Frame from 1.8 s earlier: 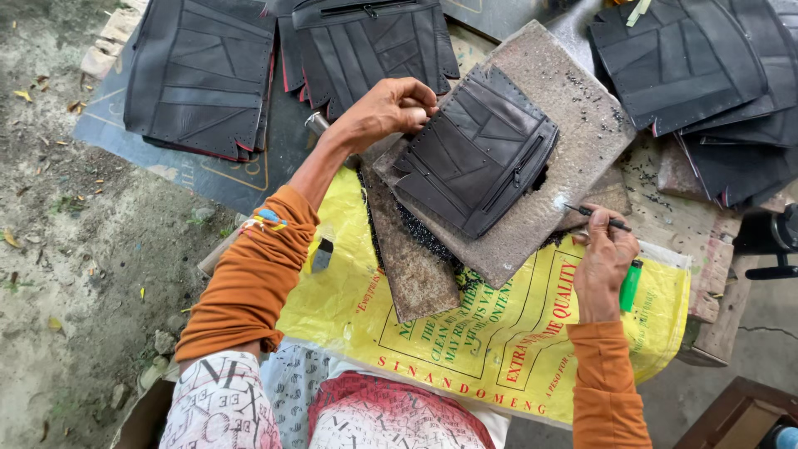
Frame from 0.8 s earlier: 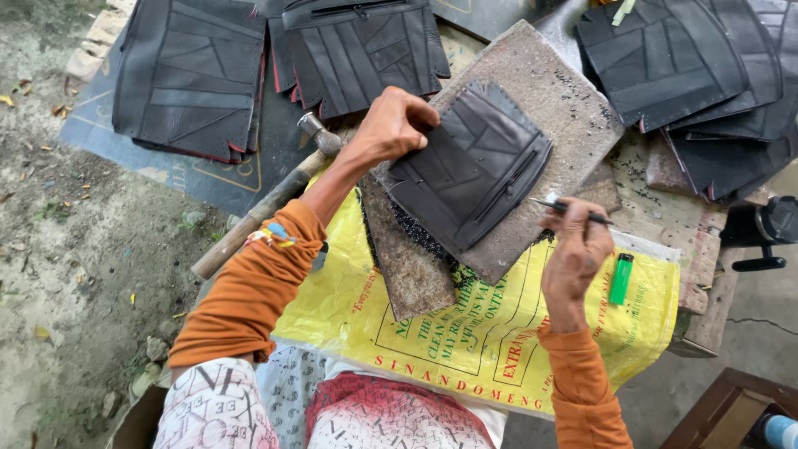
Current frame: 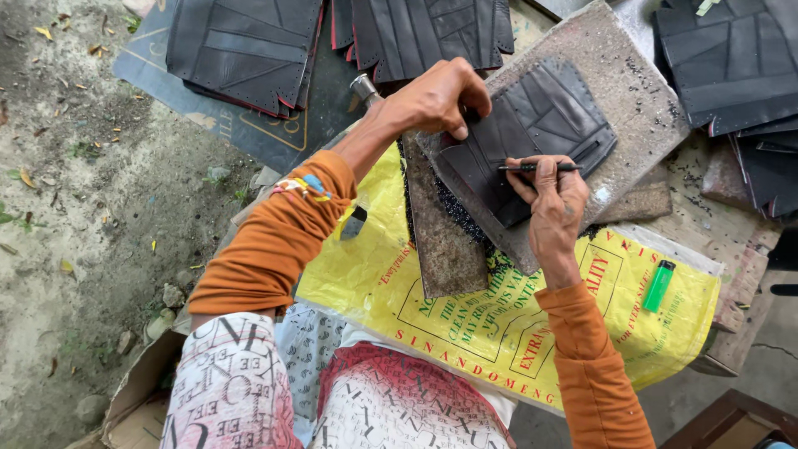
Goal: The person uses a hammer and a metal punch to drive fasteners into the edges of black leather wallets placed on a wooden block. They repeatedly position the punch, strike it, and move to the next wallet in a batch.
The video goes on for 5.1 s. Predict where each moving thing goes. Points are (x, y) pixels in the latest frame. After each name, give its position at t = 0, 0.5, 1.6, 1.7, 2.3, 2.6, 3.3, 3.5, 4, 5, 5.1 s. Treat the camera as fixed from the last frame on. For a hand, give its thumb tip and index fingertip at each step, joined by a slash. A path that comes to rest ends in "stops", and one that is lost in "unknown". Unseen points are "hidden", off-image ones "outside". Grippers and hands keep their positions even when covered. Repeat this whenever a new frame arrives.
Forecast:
ball-peen hammer with wooden handle: (364, 91) (364, 91) (351, 134) (351, 133) (394, 135) (443, 126) (426, 116) (413, 115) (427, 116) (451, 62) (402, 71)
thin black metal punch: (539, 167) (521, 161) (482, 141) (482, 141) (482, 137) (478, 136) (486, 138) stops
black patchwork leather wallet with punched edges: (524, 137) (529, 132) (495, 139) stops
left hand: (461, 138)/(485, 111) (466, 132)/(488, 114) (369, 158)/(339, 136) (367, 150)/(340, 133) (414, 154)/(385, 157) (460, 134)/(427, 129) (439, 133)/(402, 132) (430, 131)/(393, 130) (447, 135)/(413, 126) (486, 85)/(458, 72) (488, 63)/(486, 38)
right hand: (548, 160)/(531, 165) (518, 152)/(509, 153) (471, 139)/(474, 146) (472, 138)/(475, 145) (466, 134)/(474, 141) (466, 133)/(470, 137) (469, 135)/(478, 142) (474, 137)/(478, 144) stops

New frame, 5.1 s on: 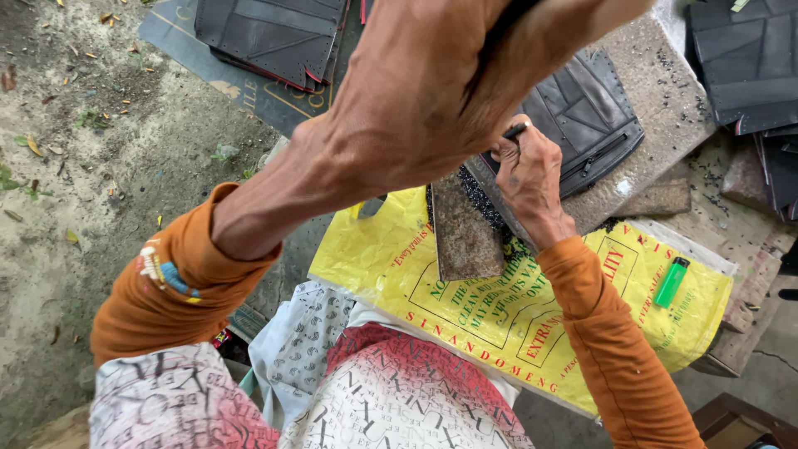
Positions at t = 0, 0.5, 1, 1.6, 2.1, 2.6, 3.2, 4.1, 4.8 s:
ball-peen hammer with wooden handle: (511, 19) (457, 118) (437, 121) (435, 103) (468, 86) (463, 98) (462, 91) (458, 100) (537, 32)
left hand: (561, 36)/(556, 11) (457, 142)/(421, 136) (437, 139)/(404, 135) (437, 122)/(405, 124) (481, 112)/(441, 102) (469, 117)/(429, 109) (468, 114)/(430, 105) (457, 125)/(417, 117) (550, 79)/(521, 61)
right hand: (498, 131)/(501, 139) (507, 130)/(514, 134) (513, 110)/(509, 121) (501, 127)/(499, 136) (490, 126)/(496, 136) (496, 129)/(501, 134) (497, 130)/(500, 142) (505, 137)/(509, 145) (495, 140)/(498, 144)

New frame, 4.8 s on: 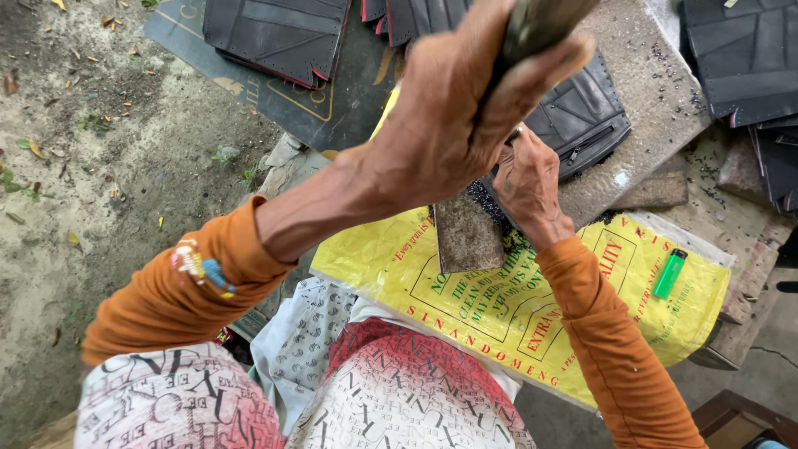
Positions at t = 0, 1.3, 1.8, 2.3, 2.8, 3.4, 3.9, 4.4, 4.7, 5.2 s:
ball-peen hammer with wooden handle: (536, 27) (499, 126) (505, 127) (478, 107) (567, 26) (492, 110) (544, 79) (501, 115) (492, 116) (536, 129)
thin black metal punch: (512, 135) (516, 146) (516, 151) (528, 152) (521, 153) (530, 158) stops
left hand: (550, 74)/(521, 57) (504, 144)/(469, 131) (513, 147)/(480, 127) (478, 132)/(439, 122) (597, 71)/(565, 53) (491, 135)/(450, 127) (547, 113)/(516, 97) (493, 142)/(457, 135) (492, 141)/(453, 129) (530, 160)/(496, 152)
right hand: (495, 138)/(497, 141) (500, 142)/(502, 152) (504, 147)/(509, 160) (518, 149)/(520, 158) (509, 151)/(512, 157) (518, 152)/(520, 161) (517, 155)/(520, 166) (516, 153)/(521, 160) (522, 158)/(522, 166) (513, 163)/(514, 164)

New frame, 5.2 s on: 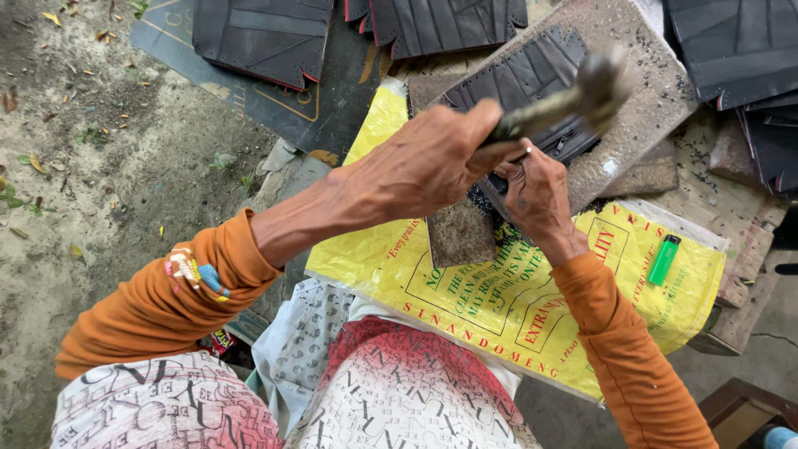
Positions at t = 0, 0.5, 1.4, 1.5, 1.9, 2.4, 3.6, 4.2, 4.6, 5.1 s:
ball-peen hammer with wooden handle: (517, 122) (520, 126) (452, 144) (450, 144) (450, 145) (517, 104) (447, 136) (449, 137) (469, 132) (539, 106)
thin black metal punch: (519, 155) (516, 155) (525, 157) (525, 157) (524, 160) (521, 159) (536, 162) (531, 166) (528, 170) (524, 170)
left hand: (513, 153)/(480, 147) (523, 147)/(495, 130) (449, 165)/(418, 160) (449, 164)/(420, 159) (447, 166)/(419, 158) (515, 137)/(483, 139) (448, 154)/(414, 152) (448, 155)/(415, 155) (470, 148)/(438, 149) (528, 148)/(503, 140)
right hand: (502, 157)/(502, 158) (502, 157)/(505, 161) (516, 157)/(516, 165) (516, 158)/(515, 165) (519, 157)/(514, 164) (510, 157)/(512, 167) (526, 163)/(526, 171) (530, 168)/(522, 173) (518, 170)/(520, 175) (509, 170)/(521, 174)

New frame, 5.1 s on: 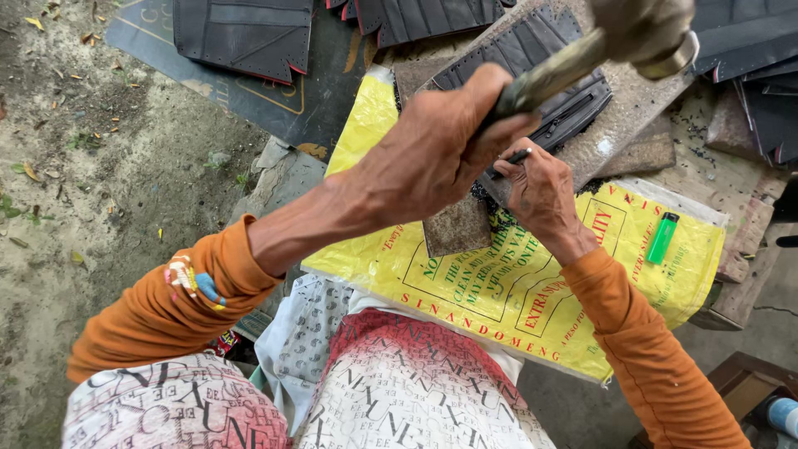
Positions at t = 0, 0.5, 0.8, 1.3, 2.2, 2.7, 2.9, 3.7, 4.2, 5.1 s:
ball-peen hammer with wooden handle: (524, 91) (492, 138) (522, 51) (391, 202) (415, 184) stops
thin black metal punch: (515, 157) (512, 159) (512, 159) (529, 150) (737, 45) (575, 148) (574, 151) stops
black patchwork leather wallet with punched edges: (524, 62) (524, 62) (524, 62) (524, 62) (554, 74) outside (265, 6) (247, 6) (252, 10) outside
stack of black leather wallets: (243, 32) (243, 32) (243, 32) (243, 32) (243, 32) (243, 32) (243, 32) (243, 32) (210, 4) outside
left hand: (513, 136)/(488, 128) (495, 150)/(462, 140) (526, 96)/(505, 97) (401, 218)/(396, 202) (496, 75)/(527, 62) outside (243, 79)/(225, 81) (198, 53)/(152, 60) (245, 75)/(174, 70) outside
right hand: (500, 158)/(512, 162) (497, 162)/(506, 161) (496, 162)/(506, 161) (516, 148)/(513, 155) outside/(734, 45) (586, 130)/(570, 147) stops

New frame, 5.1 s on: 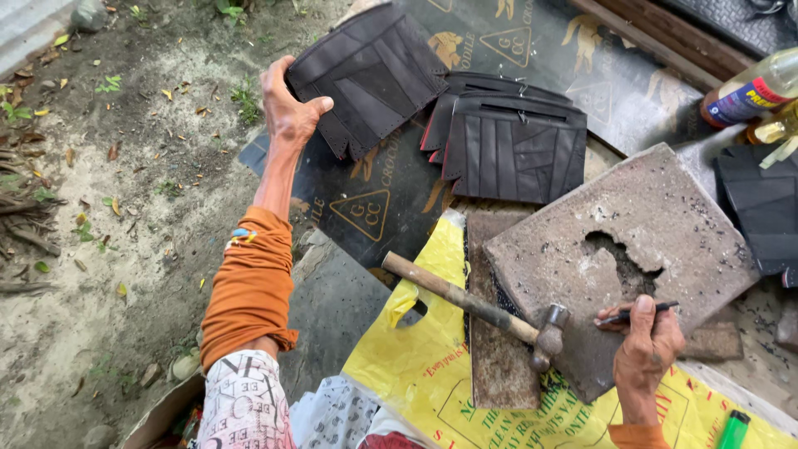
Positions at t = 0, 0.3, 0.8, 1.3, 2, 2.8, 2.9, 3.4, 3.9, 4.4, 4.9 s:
ball-peen hammer with wooden handle: (469, 304) (469, 304) (469, 304) (469, 304) (321, 282) (371, 244) stops
thin black metal punch: (635, 314) (642, 314) (635, 314) (607, 262) (549, 204) (717, 370) (713, 370) (726, 378) (679, 340) (554, 325) (540, 325)
black patchwork leather wallet with punched edges: (368, 77) (364, 92) (364, 92) (364, 92) (364, 92) (364, 92) (364, 92) (364, 92) (358, 101) (410, 143) (448, 182)
stack of black leather wallets: (364, 85) (359, 106) stops
black zippered leather wallet with red lining: (516, 151) (516, 151) (526, 150) (467, 86) (404, 163) (560, 237) (564, 234) (568, 271) stops
left hand: (332, 104)/(291, 58) (327, 98)/(281, 44) (487, 133)/(497, 80) (430, 85)/(411, 41) (338, 292)/(342, 274) (535, 235)/(541, 174) (539, 236)/(534, 185) (356, 127)/(328, 102) (332, 139)/(302, 125) (373, 179)/(362, 146) (403, 208)/(397, 173)
right hand: (649, 298)/(633, 307) (654, 302)/(637, 311) (648, 299)/(630, 309) (618, 258)/(610, 256) (551, 202)/(550, 204) (719, 369)/(710, 383) (715, 367)/(707, 377) (720, 372)/(713, 379) (677, 335)/(673, 344) (551, 319)/(548, 317) (535, 320)/(532, 318)

